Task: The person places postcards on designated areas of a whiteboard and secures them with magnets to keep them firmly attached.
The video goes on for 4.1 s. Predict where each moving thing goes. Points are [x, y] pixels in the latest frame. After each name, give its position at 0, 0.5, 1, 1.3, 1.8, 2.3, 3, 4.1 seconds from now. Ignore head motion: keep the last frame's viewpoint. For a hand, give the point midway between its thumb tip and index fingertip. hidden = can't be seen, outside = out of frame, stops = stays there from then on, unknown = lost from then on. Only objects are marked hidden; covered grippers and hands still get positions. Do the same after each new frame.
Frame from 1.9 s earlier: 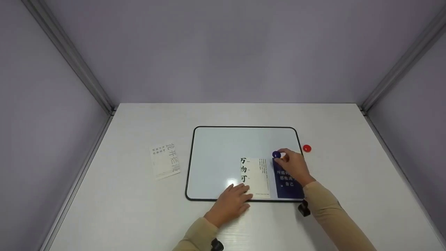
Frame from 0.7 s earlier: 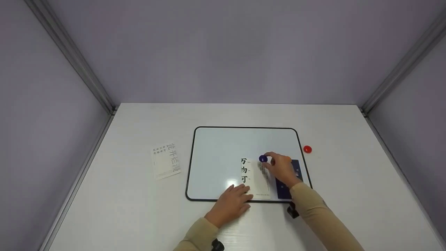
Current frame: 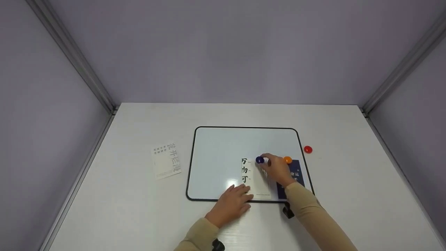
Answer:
right hand: [260, 160] [258, 159] [258, 159] [258, 158] [256, 157] [257, 158] [258, 159] [267, 170]

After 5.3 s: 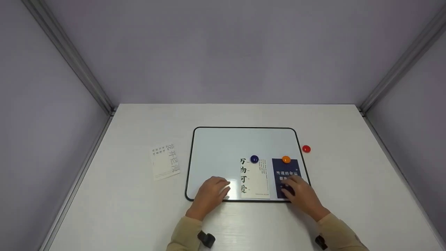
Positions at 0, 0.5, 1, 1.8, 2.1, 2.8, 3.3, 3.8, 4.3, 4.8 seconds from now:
left hand: [230, 184] [222, 179] [210, 173] [198, 171] [192, 169] [180, 167] [169, 167] [162, 168] [159, 170] [159, 171]

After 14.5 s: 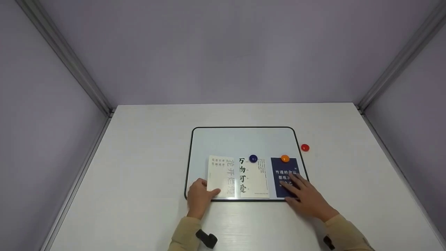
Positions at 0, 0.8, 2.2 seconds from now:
left hand: [215, 186] [212, 184] [226, 193]

